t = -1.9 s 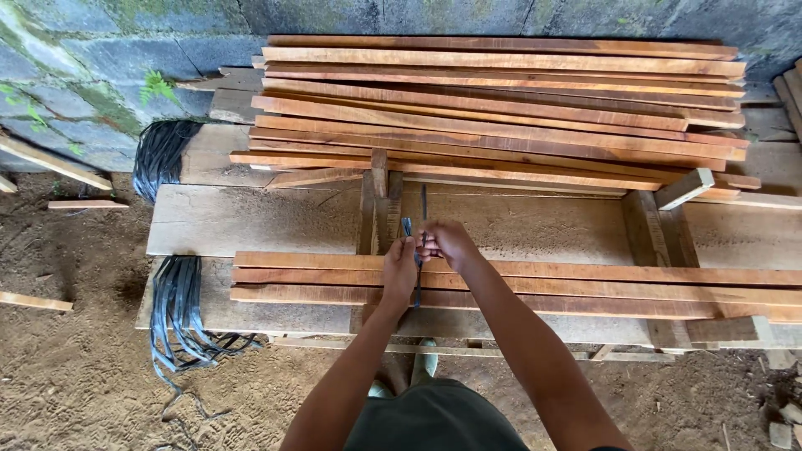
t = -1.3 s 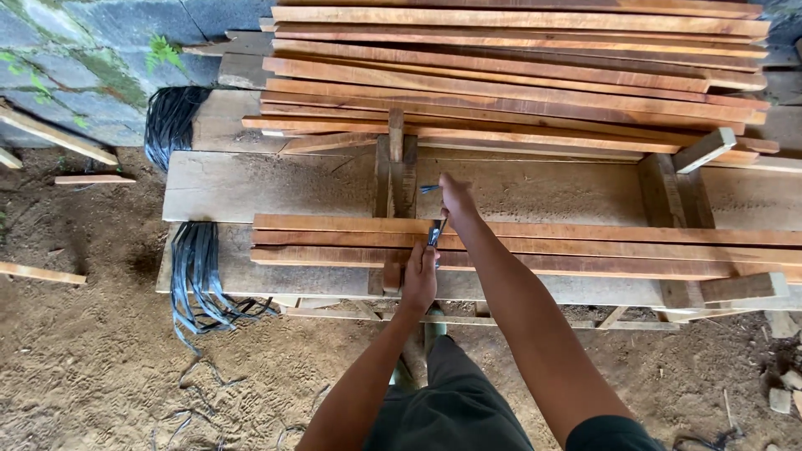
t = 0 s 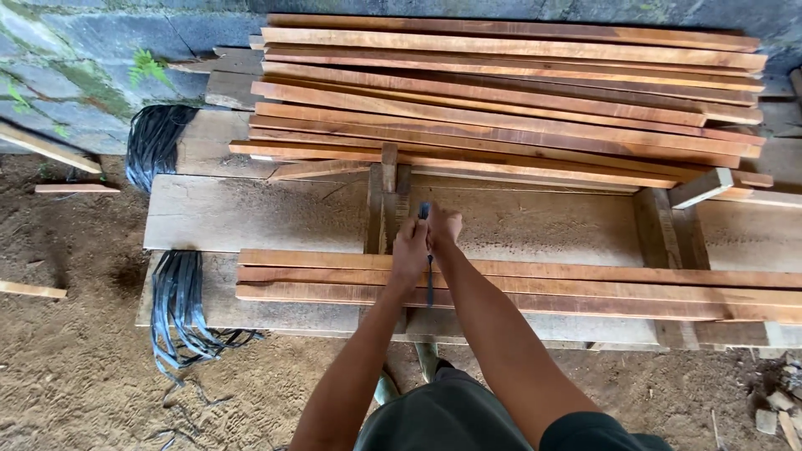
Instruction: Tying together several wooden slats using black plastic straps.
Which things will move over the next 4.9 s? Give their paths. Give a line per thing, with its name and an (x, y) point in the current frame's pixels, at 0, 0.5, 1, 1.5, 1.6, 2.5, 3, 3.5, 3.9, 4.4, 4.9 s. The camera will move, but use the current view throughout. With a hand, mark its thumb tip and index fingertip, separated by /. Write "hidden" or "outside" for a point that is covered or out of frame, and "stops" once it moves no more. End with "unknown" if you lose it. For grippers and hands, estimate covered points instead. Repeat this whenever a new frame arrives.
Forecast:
black plastic strap: (430, 257) (424, 267) (422, 280) (423, 265) (419, 261) (418, 252) (417, 265) (412, 263) (413, 255) (410, 269) (409, 260)
left hand: (418, 221)/(428, 235) (415, 274)/(420, 290) (411, 284)/(424, 297) (411, 259)/(415, 270) (409, 262)/(414, 274) (416, 249)/(420, 260) (406, 262)/(418, 278) (410, 263)/(419, 278) (407, 259)/(417, 271) (402, 267)/(415, 271) (403, 260)/(414, 270)
right hand: (429, 203)/(439, 218) (422, 214)/(422, 225) (410, 223)/(415, 235) (425, 210)/(430, 221) (423, 208)/(427, 220) (416, 216)/(417, 228) (418, 212)/(417, 223) (406, 218)/(411, 229) (409, 211)/(411, 222) (411, 240)/(415, 250) (410, 220)/(414, 232)

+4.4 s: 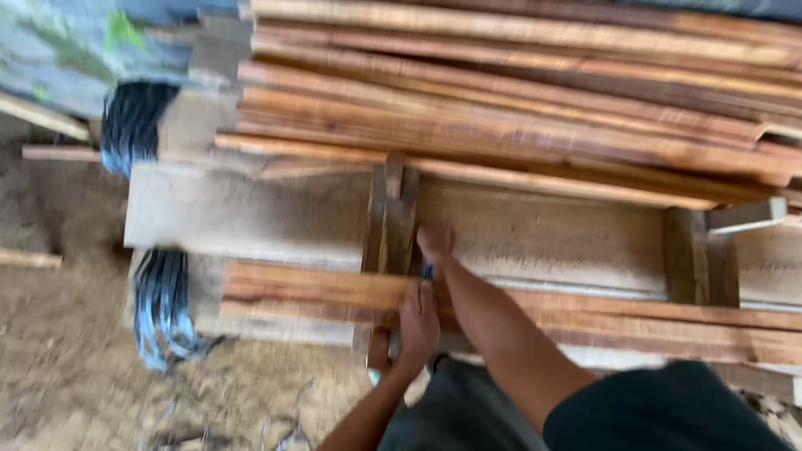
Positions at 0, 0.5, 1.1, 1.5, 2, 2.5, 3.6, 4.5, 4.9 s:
black plastic strap: (427, 272) (428, 267) (427, 268) (431, 275) (438, 284) (432, 286) (443, 280) (440, 290) (441, 271)
left hand: (420, 282)/(434, 284) (422, 276)/(433, 286) (428, 282)/(436, 295) (428, 266)/(431, 280) (423, 232)/(431, 245) (420, 229)/(427, 241) (442, 264)/(439, 282) (442, 273)/(440, 272) (440, 266)/(437, 268)
right hand: (429, 234)/(432, 245) (430, 217)/(434, 232) (428, 220)/(427, 228) (446, 218)/(449, 230) (472, 266)/(476, 284) (447, 306)/(437, 278) (468, 299)/(449, 288) (427, 227)/(424, 238) (449, 278)/(454, 265)

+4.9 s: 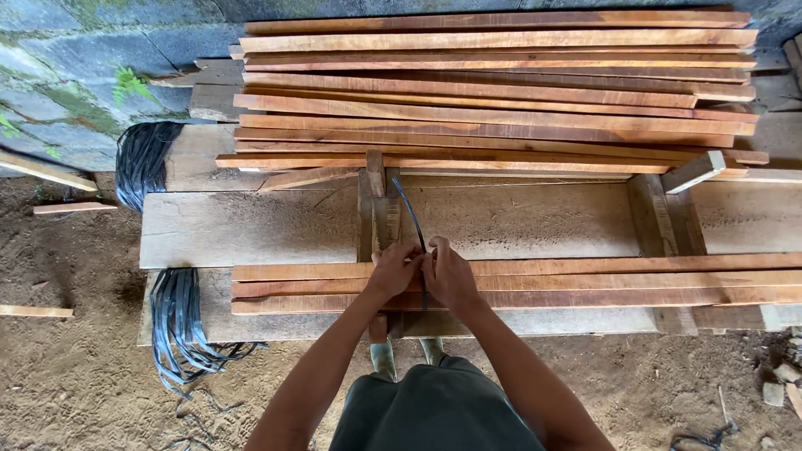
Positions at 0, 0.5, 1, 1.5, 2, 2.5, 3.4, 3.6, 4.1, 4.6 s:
left hand: (422, 253)/(420, 256) (423, 257)/(421, 257) (418, 266)/(411, 253) (413, 262)/(399, 252) (413, 265)/(401, 258) (419, 269)/(411, 262) (416, 273)/(409, 272) (410, 273)/(403, 276) (419, 259)/(404, 273) (423, 267)/(407, 283)
right hand: (428, 256)/(432, 245) (430, 263)/(423, 254) (431, 261)/(423, 252) (423, 262)/(421, 256) (418, 261)/(425, 260) (417, 259)/(420, 261) (415, 254)/(424, 250) (418, 257)/(426, 252) (413, 245)/(422, 241) (411, 237)/(410, 235)

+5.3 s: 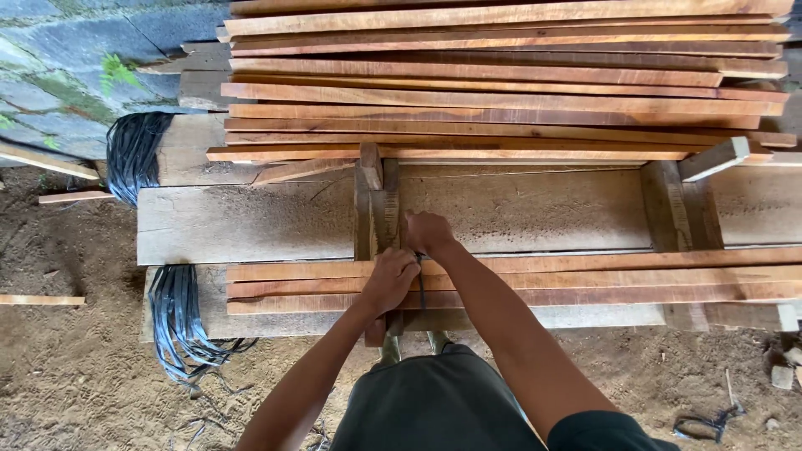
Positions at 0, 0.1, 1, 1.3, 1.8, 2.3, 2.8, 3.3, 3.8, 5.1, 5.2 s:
bundle of wooden slats: (539, 282) (539, 282) (535, 280) (531, 273) (529, 271) (537, 271) (541, 260) (527, 261) (533, 252) (533, 246) (535, 246)
left hand: (415, 258)/(412, 277) (413, 258)/(410, 276) (318, 258)/(316, 258) (313, 254)/(309, 260) (310, 250)/(308, 256) (312, 272)/(297, 243) (320, 303)/(302, 261) (299, 317)/(299, 274) (233, 295)/(233, 291) (204, 286)/(207, 283) (202, 282)/(208, 278)
right hand: (416, 233)/(411, 216) (416, 231)/(412, 213) (442, 222)/(449, 227) (445, 242)/(456, 255) (441, 240)/(456, 256) (444, 259)/(468, 233) (428, 268)/(443, 264) (372, 255)/(395, 252) (381, 255)/(396, 255) stops

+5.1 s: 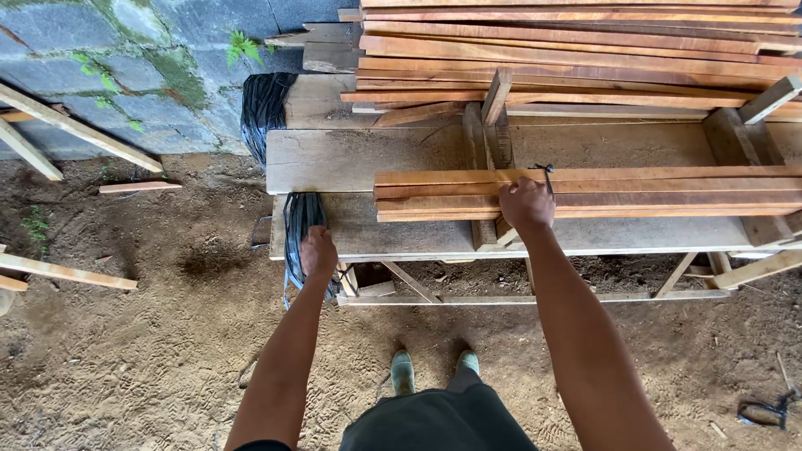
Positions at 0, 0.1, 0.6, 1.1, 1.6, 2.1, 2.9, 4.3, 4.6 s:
bundle of wooden slats: (629, 194) (631, 194) (631, 196) (655, 211) stops
black plastic strap: (313, 227) (317, 225) (351, 213) (460, 230) (551, 241) (613, 228) (652, 196) (703, 134) (742, 138)
left hand: (328, 234)/(327, 234) (327, 229)/(329, 229) (359, 214)/(362, 210) (457, 232)/(459, 231) (561, 227)/(556, 213) (543, 200)/(554, 201) (617, 164)/(618, 171) (703, 128)/(707, 133) (746, 139)/(749, 138)
right hand: (506, 190)/(510, 195) (507, 191)/(510, 196) (508, 192)/(511, 197) (464, 185)/(473, 199) (554, 253)/(551, 274) (655, 254)/(644, 267) (669, 218)/(670, 237) (799, 134)/(788, 120) (768, 149)/(756, 129)

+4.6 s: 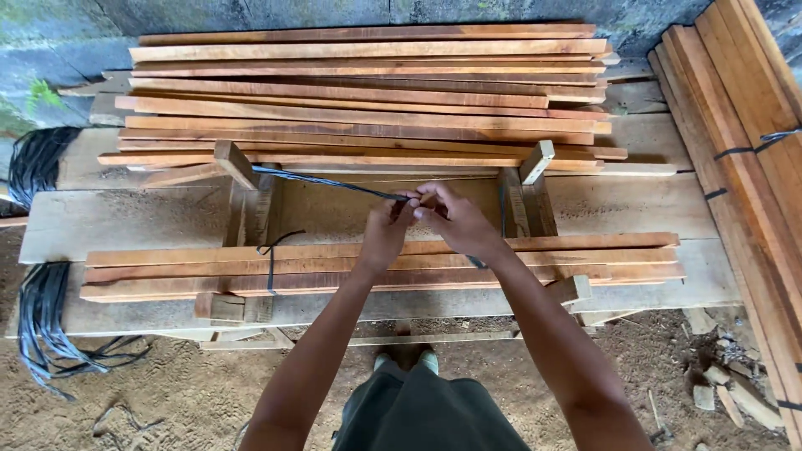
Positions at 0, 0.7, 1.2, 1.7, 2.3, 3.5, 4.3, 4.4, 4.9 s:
black plastic strap: (407, 199) (542, 199) (496, 243) (503, 254) (584, 183) (484, 245) (479, 244) (476, 241) (496, 251)
left hand: (415, 200)/(424, 198) (427, 236)/(414, 215) (438, 291)/(431, 239) (441, 290)/(433, 240) (440, 290)/(441, 243) (494, 285)/(484, 285) (495, 288)/(484, 285) (488, 285)/(480, 281) (492, 304)/(497, 301)
right hand: (422, 213)/(417, 191) (545, 185)/(547, 185) (494, 222)/(498, 224) (491, 224)/(493, 227) (566, 145)/(561, 147) (487, 242)/(485, 248) (485, 238)/(483, 237) (490, 234)/(488, 239) (501, 221)/(497, 221)

